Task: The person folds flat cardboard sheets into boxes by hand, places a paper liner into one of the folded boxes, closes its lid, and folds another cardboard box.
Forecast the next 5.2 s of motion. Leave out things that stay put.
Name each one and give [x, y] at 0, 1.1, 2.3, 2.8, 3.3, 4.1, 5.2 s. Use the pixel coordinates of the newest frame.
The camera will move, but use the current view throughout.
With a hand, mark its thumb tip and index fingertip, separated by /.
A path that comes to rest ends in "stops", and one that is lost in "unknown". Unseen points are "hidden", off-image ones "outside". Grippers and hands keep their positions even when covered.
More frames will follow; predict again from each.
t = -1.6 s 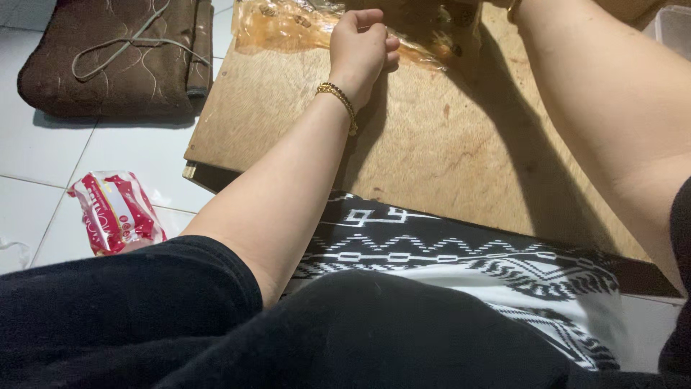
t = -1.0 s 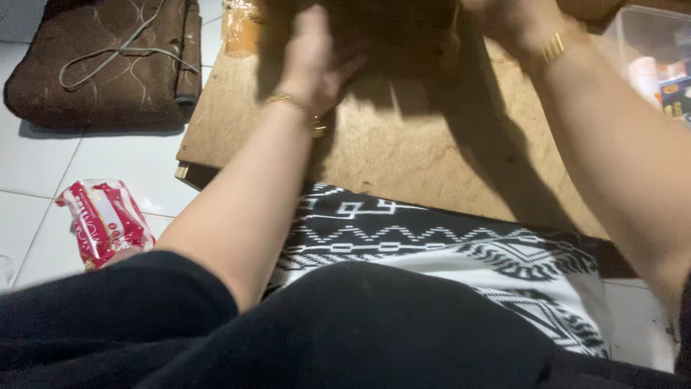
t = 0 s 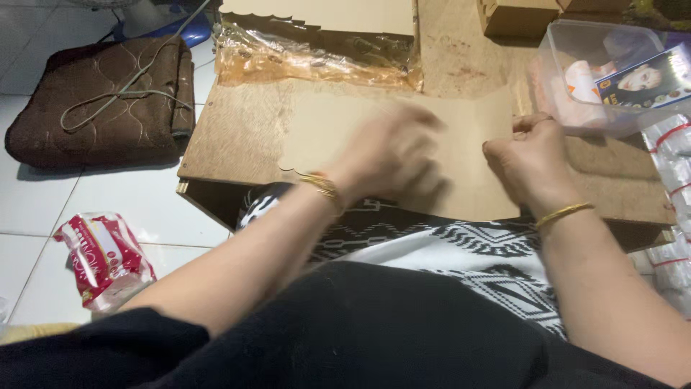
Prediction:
brown die-cut cardboard box sheet with scalloped edges: [405, 151] [380, 140] [363, 138] [352, 141] [350, 127] [438, 136] [430, 141]
left hand: [411, 146]/[410, 137] [448, 166]/[457, 136] [317, 124]/[286, 103] [295, 93]/[287, 109] [266, 56]/[303, 78] [401, 133]/[403, 128] [391, 173]/[376, 115]
right hand: [487, 142]/[504, 127] [481, 137]/[488, 147] [434, 154]/[458, 114] [419, 164]/[430, 129] [410, 164]/[422, 130] [450, 153]/[451, 145] [471, 153]/[477, 154]

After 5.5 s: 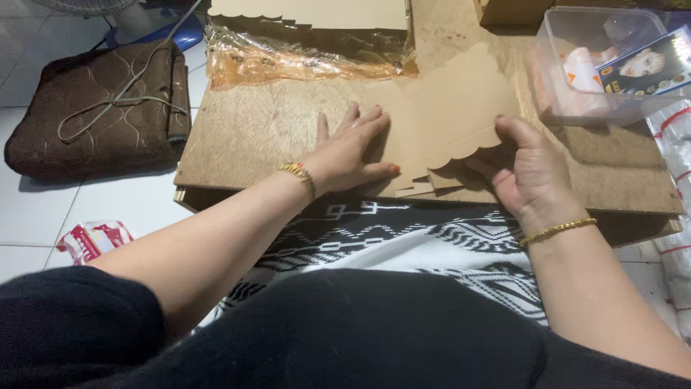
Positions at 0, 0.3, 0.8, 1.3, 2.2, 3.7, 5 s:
brown die-cut cardboard box sheet with scalloped edges: [443, 124] [478, 104] [436, 119] [435, 124] [434, 128] [435, 138] [426, 132]
left hand: [398, 172]/[386, 117] [435, 129]/[421, 100] [402, 122]/[371, 86] [390, 113]/[382, 108] [389, 128]/[380, 106] [355, 117]/[350, 111] [339, 121]/[314, 95]
right hand: [499, 120]/[493, 121] [483, 115]/[482, 99] [433, 140]/[430, 141] [437, 154]/[438, 154] [436, 152]/[436, 148] [363, 158]/[372, 142] [387, 151]/[390, 122]

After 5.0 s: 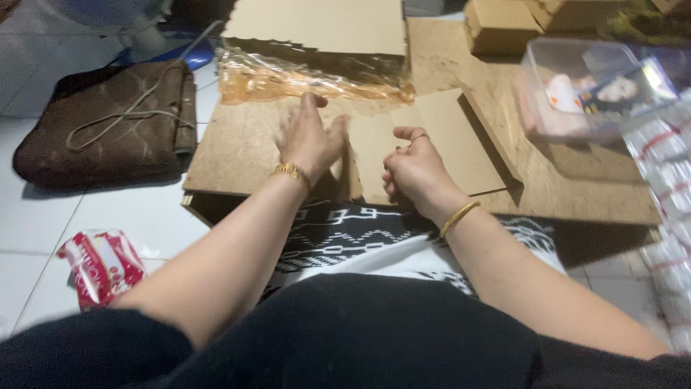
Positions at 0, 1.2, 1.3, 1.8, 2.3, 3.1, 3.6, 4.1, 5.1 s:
brown die-cut cardboard box sheet with scalloped edges: [430, 146] [428, 150] [428, 150] [430, 152] [416, 153] [428, 155] [419, 155] [424, 164] [428, 173]
left hand: [347, 132]/[324, 108] [338, 124]/[333, 114] [340, 124]/[338, 112] [343, 153]/[342, 141] [346, 182]/[343, 130] [349, 188]/[348, 129] [346, 187]/[348, 135] [348, 191]/[353, 145] [370, 194]/[352, 153]
right hand: [392, 163]/[396, 135] [347, 173]/[364, 143] [346, 173]/[364, 143] [345, 175]/[363, 144] [361, 133]/[360, 104] [356, 148]/[359, 133] [390, 182]/[406, 126] [388, 212]/[390, 157] [394, 195]/[418, 158]

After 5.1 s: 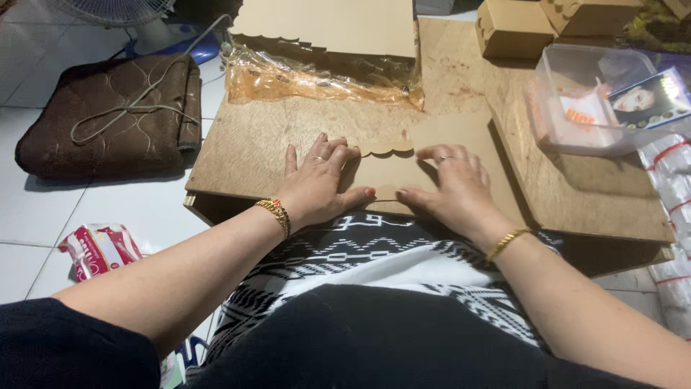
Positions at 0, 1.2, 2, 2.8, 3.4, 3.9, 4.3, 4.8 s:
brown die-cut cardboard box sheet with scalloped edges: [432, 173] [414, 168] [407, 167] [395, 161] [380, 163] stops
left hand: [373, 194]/[355, 152] [391, 172]/[383, 127] [391, 174]/[396, 140] [402, 167]/[396, 131] [393, 170]/[379, 132] [403, 167]/[375, 126] [401, 168]/[378, 124] [402, 162]/[387, 133]
right hand: [398, 195]/[422, 157] [413, 141]/[409, 132] [413, 187]/[419, 159] [448, 163]/[450, 131] [452, 142]/[446, 108] [452, 142]/[456, 104] [439, 182]/[448, 152] [420, 135]/[422, 102]

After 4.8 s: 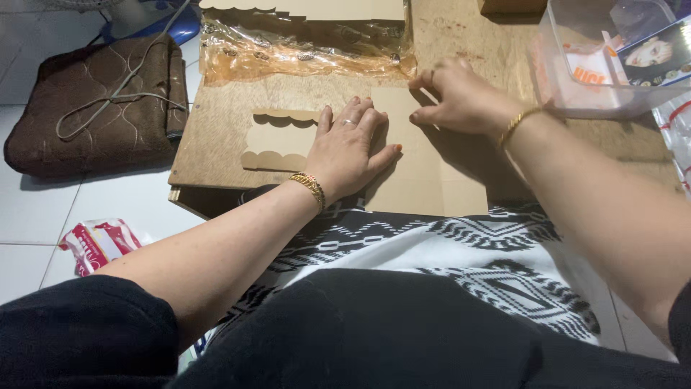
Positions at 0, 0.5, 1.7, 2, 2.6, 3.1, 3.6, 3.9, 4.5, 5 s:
brown die-cut cardboard box sheet with scalloped edges: [373, 149] [374, 151] [379, 148] [378, 150] [379, 152] [379, 151] [380, 148] [378, 147] [383, 125] [389, 120]
left hand: [398, 149]/[381, 118] [403, 155]/[365, 78] [378, 154]/[385, 121] [375, 137]/[384, 123] [399, 159]/[403, 129] [436, 172]/[429, 124] [443, 174]/[433, 123] [448, 177]/[431, 123] [326, 68]/[315, 40] [342, 171]/[343, 162]
right hand: [415, 119]/[417, 84] [421, 129]/[416, 102] [413, 177]/[419, 163] [407, 161]/[422, 135] [433, 181]/[469, 114] [460, 226]/[465, 139] [461, 174]/[493, 137] [461, 187]/[482, 149] [508, 107]/[523, 88] [486, 38]/[487, 12]

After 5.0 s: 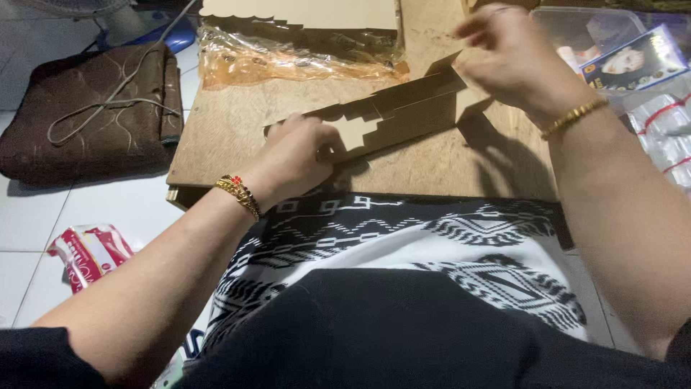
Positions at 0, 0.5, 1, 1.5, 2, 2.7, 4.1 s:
brown die-cut cardboard box sheet with scalloped edges: [383, 119] [384, 97] [397, 110] [392, 116] [395, 117] [398, 115] [434, 65]
left hand: [337, 169]/[339, 160] [287, 4]/[283, 7] [297, 127]/[285, 110] [316, 146]/[318, 146] [351, 174]/[346, 172] [349, 153]/[344, 162] [382, 123]/[390, 118]
right hand: [477, 41]/[478, 16] [418, 106]/[411, 100] [396, 121]/[398, 156] [396, 152]/[391, 162] [393, 160]/[386, 162] [398, 150]/[394, 159] [403, 125]/[399, 135]

